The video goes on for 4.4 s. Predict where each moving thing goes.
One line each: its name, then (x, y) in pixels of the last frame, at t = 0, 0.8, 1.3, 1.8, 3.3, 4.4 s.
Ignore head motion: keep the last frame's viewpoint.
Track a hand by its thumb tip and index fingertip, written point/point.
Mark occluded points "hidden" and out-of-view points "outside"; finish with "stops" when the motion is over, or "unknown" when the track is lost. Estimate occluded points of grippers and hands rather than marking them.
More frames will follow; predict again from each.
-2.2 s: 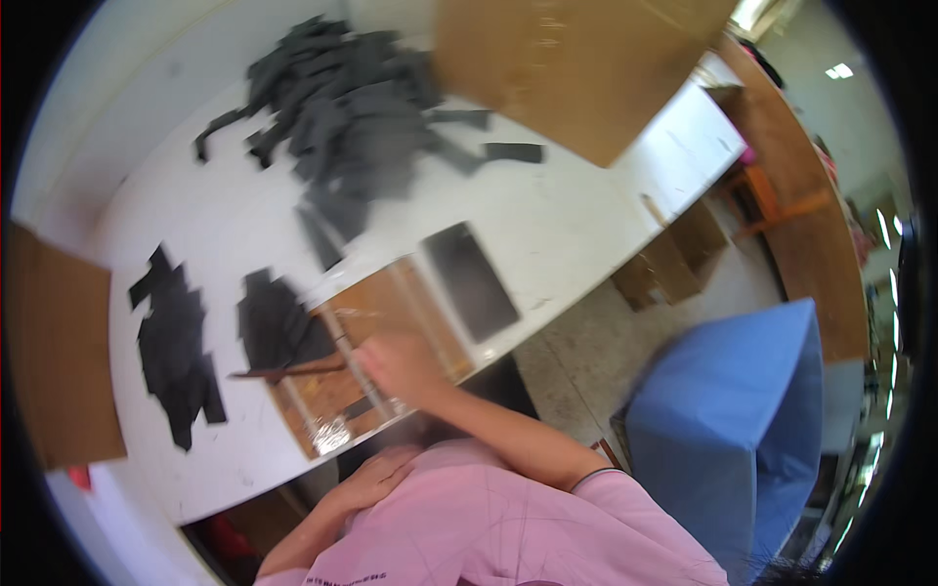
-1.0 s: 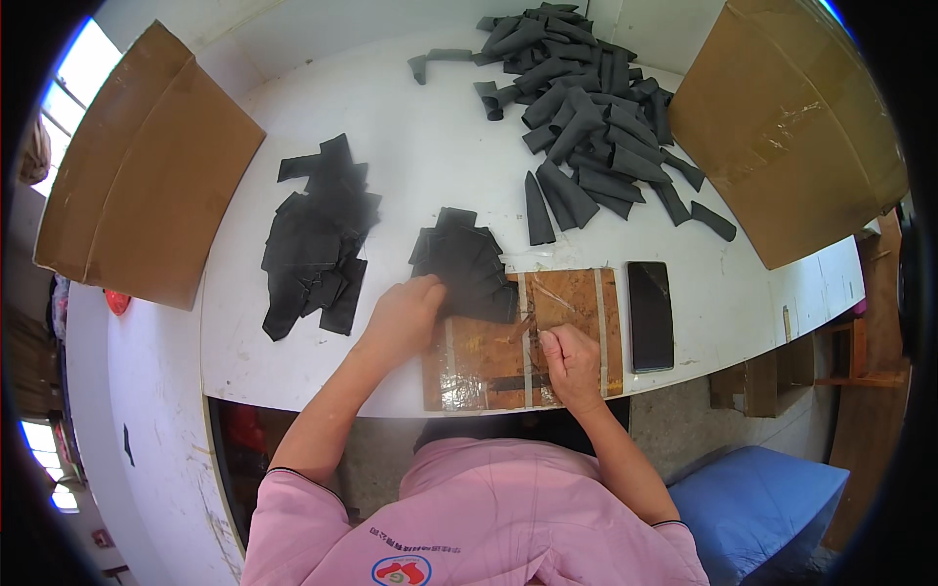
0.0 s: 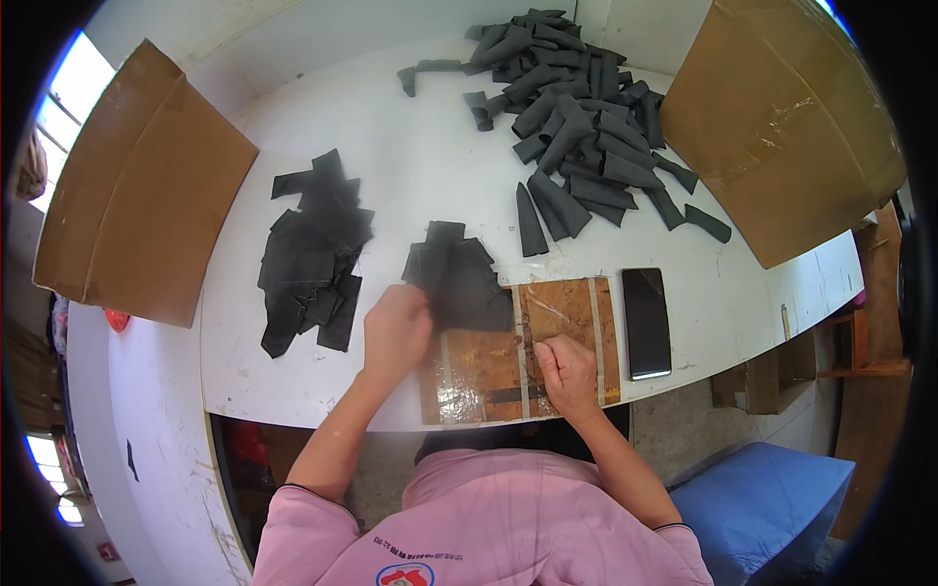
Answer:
dark grey fabric sleeve: (437, 290) (503, 360) (510, 359) (518, 376) (513, 388) (500, 407)
left hand: (422, 313)/(423, 303) (494, 393)/(497, 390) (509, 394)/(499, 380) (516, 391)/(502, 364) (505, 385)/(506, 372) (498, 404)/(495, 382)
right hand: (541, 348)/(547, 355) (507, 399)/(510, 381) (523, 395)/(525, 384) (533, 390)/(532, 379) (527, 396)/(526, 399) (514, 394)/(521, 388)

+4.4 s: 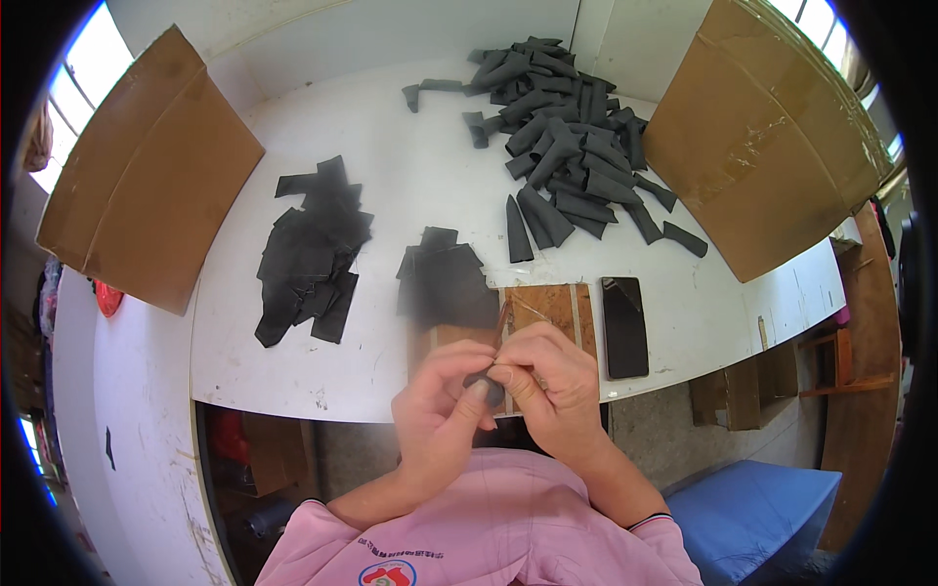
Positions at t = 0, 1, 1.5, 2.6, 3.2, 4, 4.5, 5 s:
dark grey fabric sleeve: (485, 385) (495, 321) (477, 307) (510, 327) (488, 311) (486, 318) (477, 290) (552, 135)
left hand: (483, 380)/(481, 360) (484, 323)/(482, 289) (462, 320)/(456, 314) (506, 321)/(517, 302) (507, 317)/(511, 296) (438, 296)/(459, 296) (434, 278)/(432, 267) (442, 327)/(436, 302)
right hand: (498, 371)/(505, 365) (499, 309)/(495, 324) (498, 335)/(517, 316) (501, 344)/(503, 332) (494, 339)/(506, 334) (486, 344)/(512, 343) (487, 327)/(519, 325) (514, 349)/(514, 368)

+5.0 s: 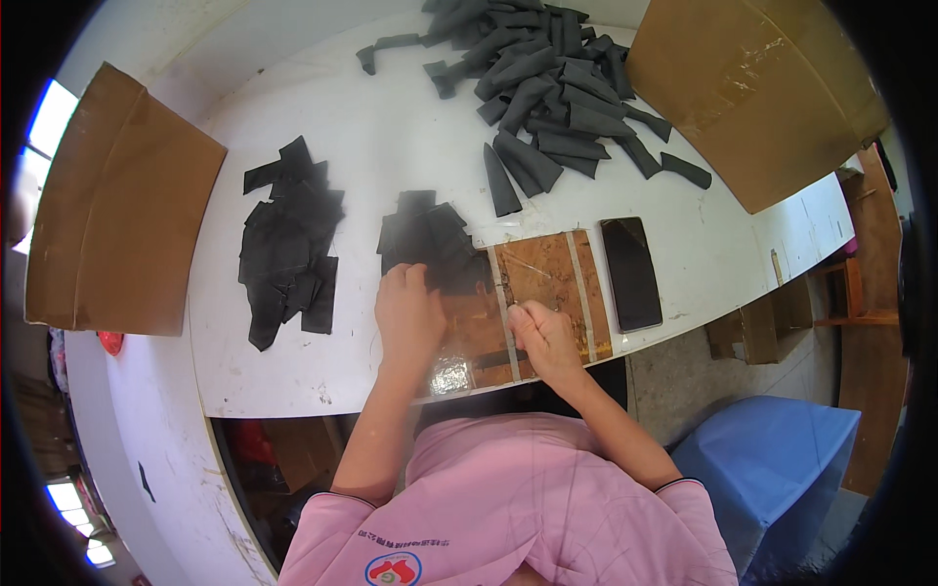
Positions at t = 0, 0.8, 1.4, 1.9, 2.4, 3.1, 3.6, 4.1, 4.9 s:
dark grey fabric sleeve: (432, 261) (422, 276) (474, 340) (483, 344) (489, 339) (500, 374) (495, 377) (478, 266) (477, 287)
left hand: (434, 296)/(423, 272) (413, 295)/(413, 295) (462, 341)/(463, 343) (479, 360)/(469, 331) (476, 348)/(461, 322) (501, 382)/(497, 353) (476, 342)/(468, 329) (435, 261)/(448, 234) (447, 305)/(468, 255)
right hand: (513, 311)/(516, 330) (497, 326)/(508, 332) (489, 351)/(494, 337) (499, 348)/(497, 340) (503, 335)/(501, 348) (515, 358)/(516, 356) (512, 337)/(522, 342) (488, 235)/(487, 262) (494, 256)/(492, 278)

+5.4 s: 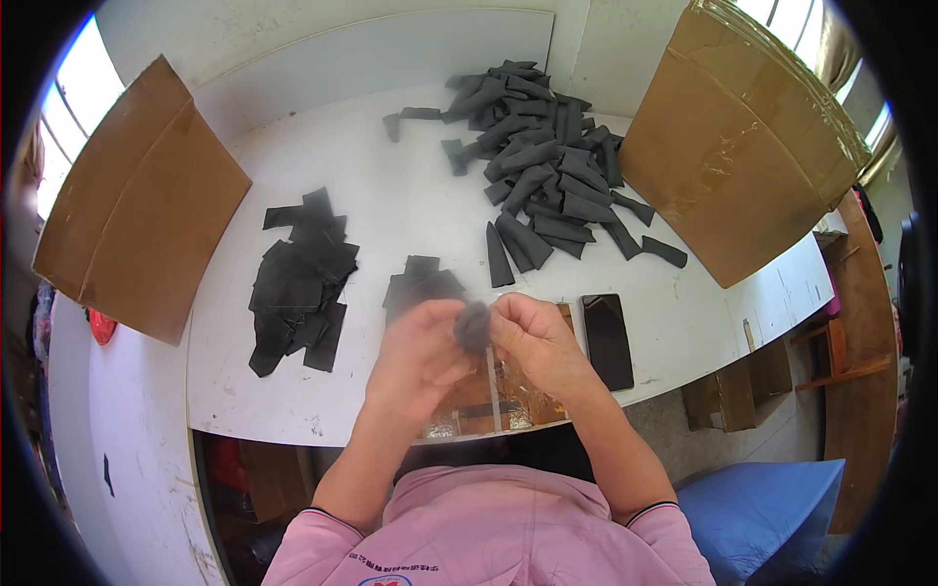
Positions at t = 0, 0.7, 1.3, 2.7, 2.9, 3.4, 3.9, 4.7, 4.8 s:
dark grey fabric sleeve: (472, 327) (454, 336) (478, 343) (466, 344) (472, 338) (486, 344) (492, 349) (457, 345) (456, 345)
left hand: (449, 322)/(464, 303) (425, 311)/(443, 288) (473, 354)/(463, 337) (499, 354)/(486, 337) (510, 346)/(497, 335) (480, 346)/(487, 322) (494, 349)/(490, 330) (409, 323)/(423, 322) (422, 324)/(434, 313)
right hand: (486, 318)/(490, 333) (478, 317)/(483, 331) (502, 335)/(508, 331) (473, 366)/(486, 361) (481, 359)/(489, 353) (482, 362)/(495, 354) (482, 368)/(497, 365) (471, 367)/(494, 367) (472, 364)/(494, 367)

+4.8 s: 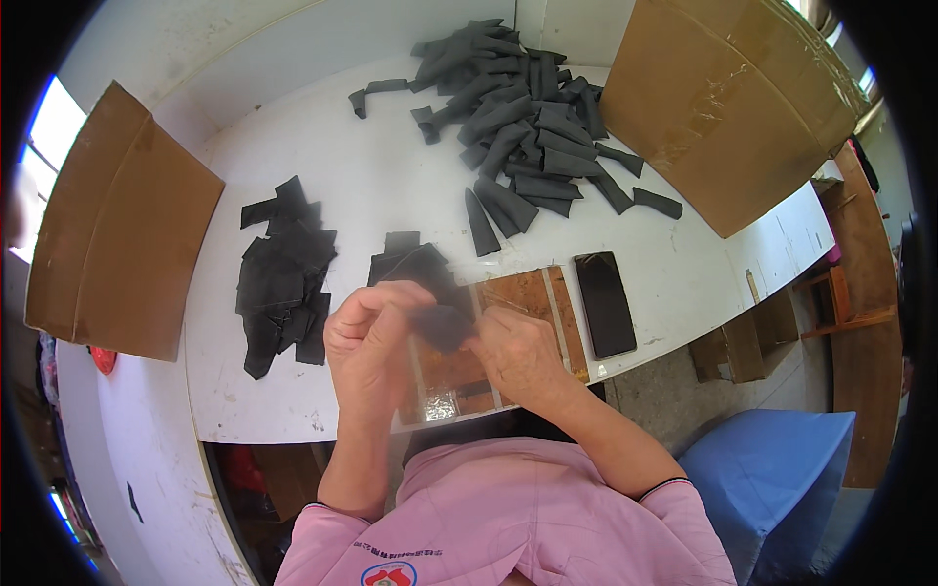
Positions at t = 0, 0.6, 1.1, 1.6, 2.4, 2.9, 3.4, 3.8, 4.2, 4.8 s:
dark grey fabric sleeve: (440, 327) (453, 327) (454, 327) (445, 337) (451, 339) (563, 147) (526, 190) stops
left hand: (393, 314)/(407, 299) (430, 330)/(436, 307) (427, 333)/(434, 311) (431, 313)/(416, 313) (430, 326)/(426, 319) (185, 561)/(163, 575) (209, 577)/outside (362, 316)/(372, 290) (383, 317)/(394, 298) (382, 315)/(388, 306)
right hand: (460, 343)/(484, 344) (461, 348)/(484, 346) (474, 335)/(491, 337) (466, 344)/(484, 341) (470, 358)/(488, 360) (503, 239)/(503, 272) (497, 308)/(505, 312) stops

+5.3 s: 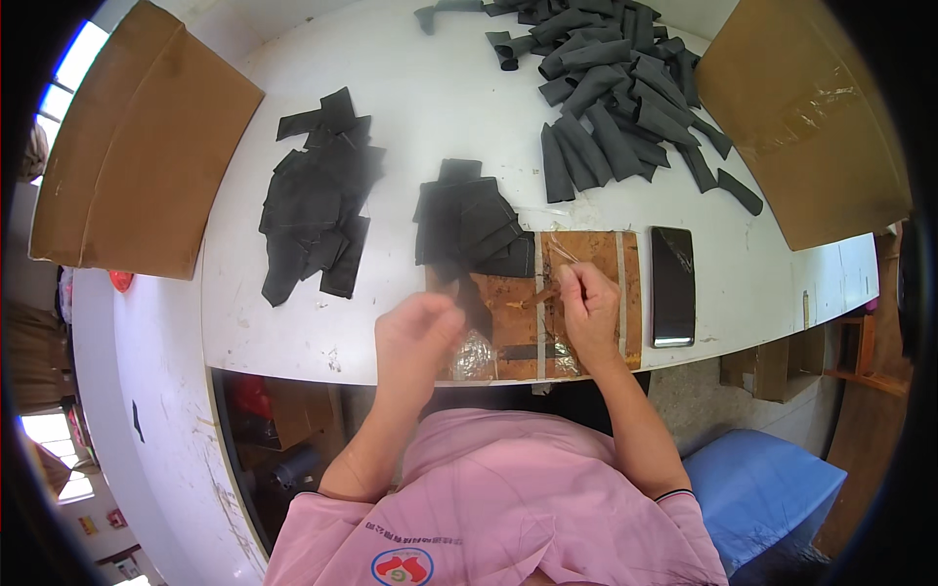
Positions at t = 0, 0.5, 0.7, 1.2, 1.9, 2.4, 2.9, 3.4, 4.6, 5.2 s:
dark grey fabric sleeve: (469, 302) (497, 310) (488, 295) (514, 281) (511, 288) (517, 294) (516, 292) (501, 374) (520, 365) (514, 363)
left hand: (457, 314)/(456, 314) (503, 344)/(501, 339) (500, 338)/(492, 322) (519, 341)/(507, 319) (511, 338)/(500, 319) (514, 349)/(508, 323) (498, 338)/(489, 311) (489, 406)/(511, 340) (506, 377)/(520, 329) (493, 358)/(489, 331)
right hand: (561, 275)/(566, 284) (523, 352)/(529, 343) (526, 345)/(529, 335) (532, 343)/(529, 336) (524, 343)/(538, 345) (541, 339)/(540, 330) (523, 340)/(525, 351) (513, 369)/(517, 375) (535, 361)/(537, 366) (531, 363)/(537, 360)

